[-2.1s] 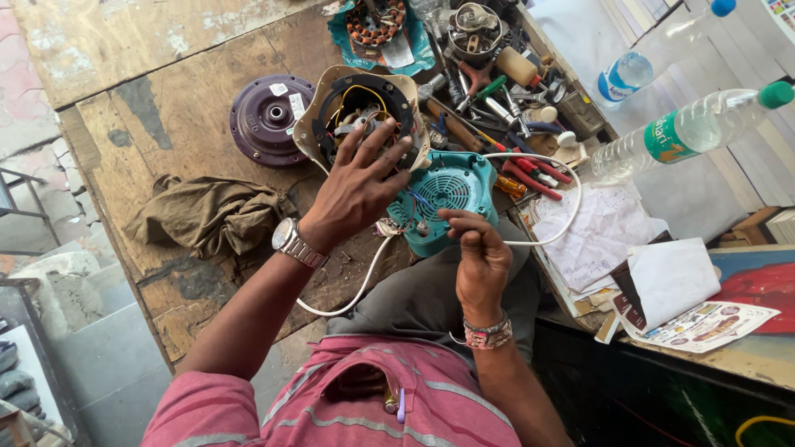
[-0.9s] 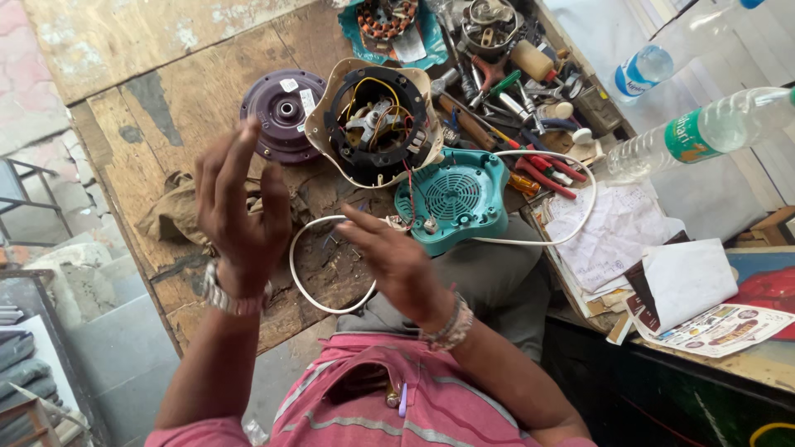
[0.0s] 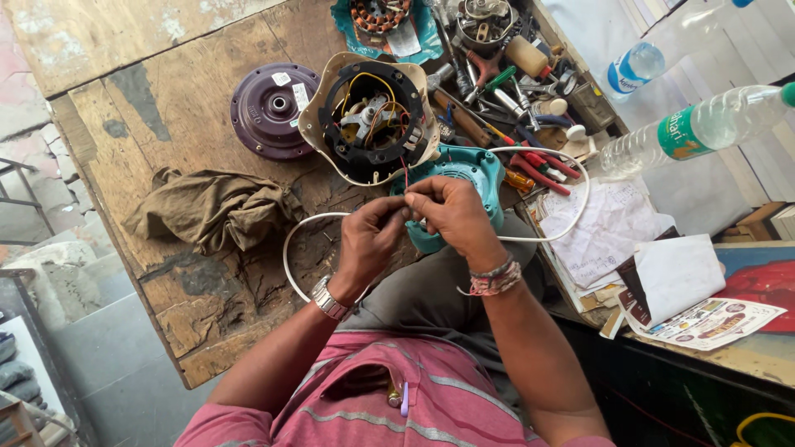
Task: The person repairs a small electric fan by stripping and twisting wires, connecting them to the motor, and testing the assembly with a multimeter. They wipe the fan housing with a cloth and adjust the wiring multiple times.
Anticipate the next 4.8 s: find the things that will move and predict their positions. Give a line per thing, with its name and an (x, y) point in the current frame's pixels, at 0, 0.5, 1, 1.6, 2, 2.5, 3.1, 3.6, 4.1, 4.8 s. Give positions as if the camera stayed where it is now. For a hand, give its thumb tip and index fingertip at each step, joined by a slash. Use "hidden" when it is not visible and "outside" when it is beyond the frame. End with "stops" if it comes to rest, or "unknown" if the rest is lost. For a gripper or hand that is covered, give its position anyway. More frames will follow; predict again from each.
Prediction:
teal plastic vented cover: (462, 178) (442, 201) (445, 202) (443, 203) (444, 203) (438, 207) stops
white power cord: (320, 217) (315, 217) (317, 216) (316, 215) (316, 215) (315, 216) (318, 215) (318, 215) (357, 216) (381, 238)
left hand: (405, 211)/(408, 200) (399, 200)/(400, 193) (400, 201)/(400, 194) (400, 205)/(400, 198) (402, 208)/(402, 201) (402, 211)/(402, 205) (402, 213)/(403, 205) (402, 218)/(404, 207) (392, 269)/(404, 259) (356, 196)/(348, 170)
right hand: (411, 195)/(407, 194) (422, 190)/(419, 185) (419, 180)/(414, 201) (423, 185)/(415, 200) (427, 175)/(417, 202) (422, 190)/(416, 188) (418, 191)/(417, 199) (404, 186)/(404, 187) (440, 193)/(441, 184) (477, 214)/(506, 188)

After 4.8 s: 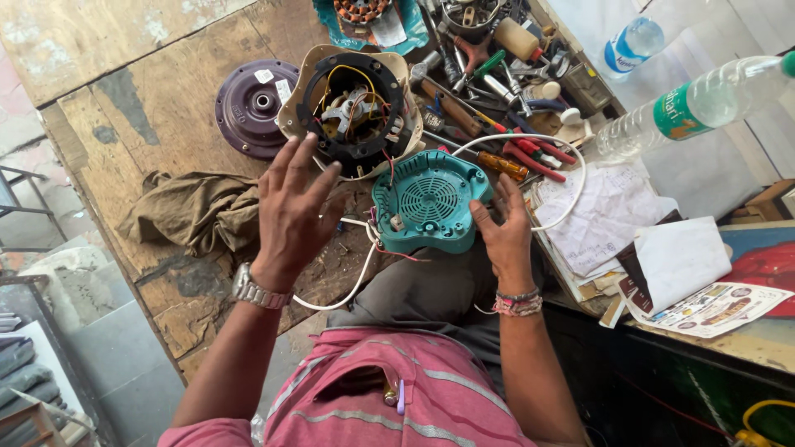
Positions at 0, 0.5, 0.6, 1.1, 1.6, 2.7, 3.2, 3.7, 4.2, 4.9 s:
teal plastic vented cover: (432, 200) (452, 197) (448, 191) (444, 181) (453, 175) (449, 176) (452, 173) (447, 180) stops
white power cord: (371, 235) (371, 235) (371, 235) (331, 218) (334, 219) (333, 219) (375, 231) stops
left hand: (345, 192)/(335, 166) (335, 182)/(322, 163) (332, 184)/(320, 164) (406, 243)/(391, 195) (424, 236)/(411, 185) (420, 235)/(411, 190) (374, 261)/(372, 217) (318, 232)/(317, 226) (380, 264)/(353, 265) (407, 284)/(385, 282)
right hand: (472, 205)/(502, 177) (490, 210)/(523, 180) (492, 207)/(517, 178) (403, 221)/(412, 204) (409, 184)/(415, 181) (420, 205)/(417, 202) (442, 199)/(449, 186) (469, 214)/(476, 201) (571, 362)/(580, 375) (540, 374)/(556, 387)

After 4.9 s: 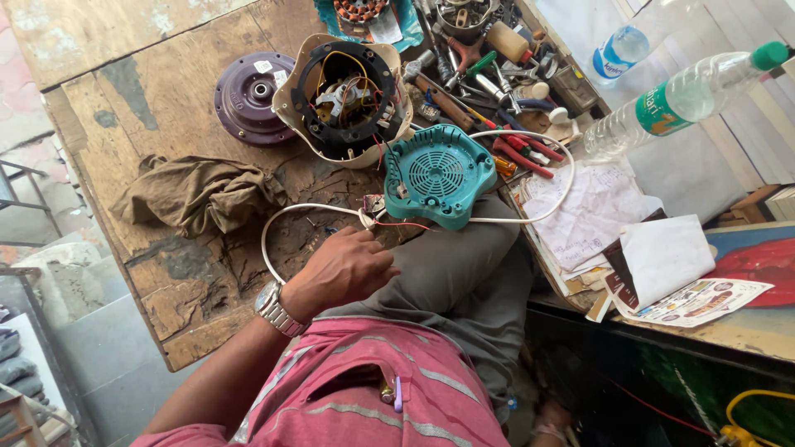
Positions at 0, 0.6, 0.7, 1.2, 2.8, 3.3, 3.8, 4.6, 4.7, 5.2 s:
test probe with taped handle: hidden hidden hidden (513, 332) hidden hidden (414, 299) (446, 239) (430, 249) (387, 231)
long black test probe: hidden hidden hidden (517, 411) hidden hidden hidden (447, 147) (470, 209) (545, 167)
left hand: (396, 274)/(374, 272) (394, 293)/(378, 289) (394, 297)/(384, 292) (510, 341)/(533, 359) unknown
right hand: (531, 378)/(546, 392) (592, 383)/(585, 368) (591, 391)/(587, 381) outside outside unknown

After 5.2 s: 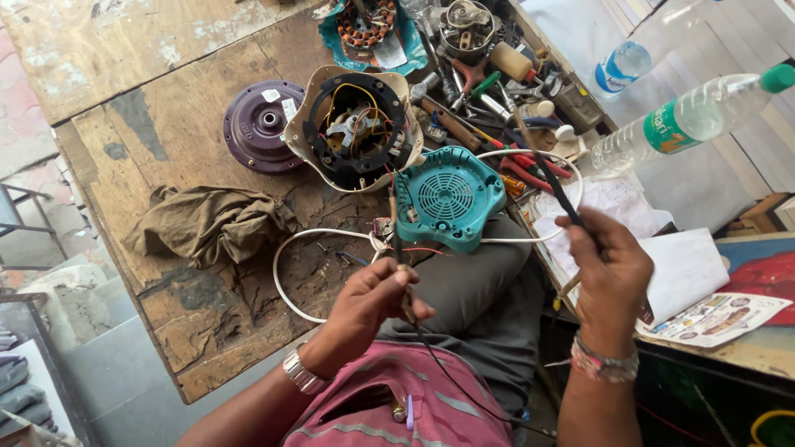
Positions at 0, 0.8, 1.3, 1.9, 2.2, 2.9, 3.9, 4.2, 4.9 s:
test probe with taped handle: (399, 255) (432, 204) (433, 200) (430, 197) (430, 196) (450, 243) (418, 261) stops
long black test probe: (555, 186) (490, 163) (475, 160) (463, 164) (463, 164) (462, 165) (462, 164) (459, 163) (466, 163)
left hand: (396, 272)/(410, 283) (431, 199)/(450, 213) (430, 195)/(447, 207) (430, 193)/(449, 205) (429, 192)/(449, 204) (451, 253)/(465, 266) (415, 267)/(427, 281) stops
right hand: (571, 231)/(582, 214) (503, 175)/(511, 164) (493, 175)/(501, 162) (480, 175)/(486, 165) stops

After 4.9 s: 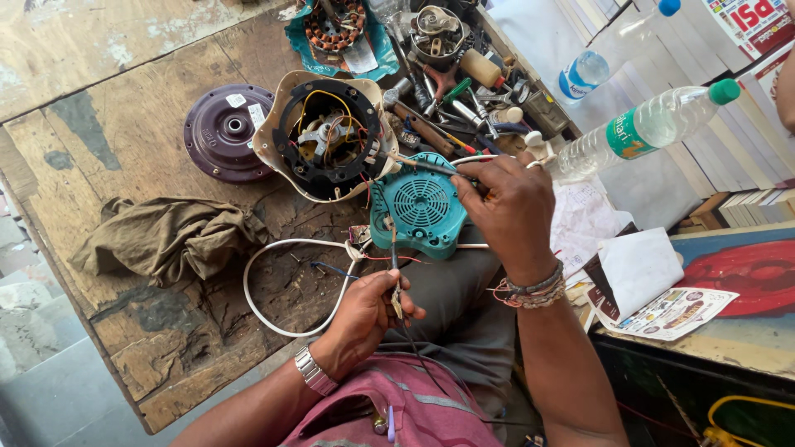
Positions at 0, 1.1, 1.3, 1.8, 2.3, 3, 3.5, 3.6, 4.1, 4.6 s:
test probe with taped handle: (395, 263) (395, 263) (395, 262) (396, 263) (396, 264) (396, 265) (397, 263) (397, 263) (398, 263) (434, 257)
long black test probe: (441, 170) (444, 164) (445, 163) (446, 159) (444, 152) (443, 147) (440, 144) (440, 144) (441, 145) (472, 265)
left hand: (391, 271)/(404, 283) (390, 271)/(404, 284) (390, 271)/(404, 285) (392, 271)/(405, 285) (392, 272)/(406, 286) (392, 274)/(405, 287) (394, 273)/(407, 286) (395, 272)/(407, 285) (399, 272)/(411, 285) (444, 275)/(459, 284)
right hand: (455, 179)/(462, 170) (455, 174)/(463, 163) (456, 172)/(464, 163) (456, 170)/(464, 158) (454, 159)/(464, 150) (455, 153)/(464, 145) (461, 146)/(468, 139) (461, 145)/(469, 135) (465, 148)/(472, 138) (492, 298)/(499, 285)

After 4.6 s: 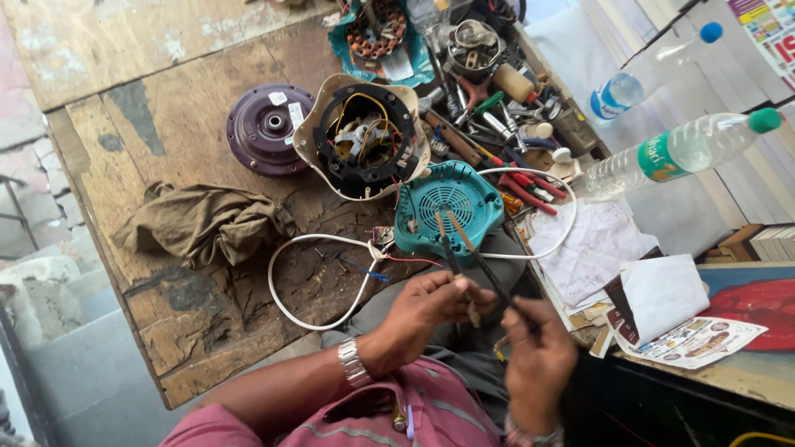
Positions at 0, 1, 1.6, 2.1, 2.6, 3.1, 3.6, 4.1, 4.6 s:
olive-brown cloth rag: (205, 225) (205, 225) (205, 225) (205, 225) (194, 220) (242, 223) (336, 275) (332, 268) (212, 213)
test probe with taped handle: (453, 263) (379, 230) (441, 307) hidden hidden hidden hidden hidden hidden
long black test probe: (491, 276) (380, 196) (441, 278) hidden hidden hidden hidden hidden hidden
left hand: (462, 282)/(476, 292) (402, 228)/(416, 237) (436, 306)/(442, 313) (529, 382)/(532, 363) (292, 230)/(280, 227) (244, 247)/(221, 227) (325, 299)/(321, 262) (324, 289)/(318, 261) (221, 227)/(190, 210)
right hand: (509, 310)/(516, 298) outside unknown

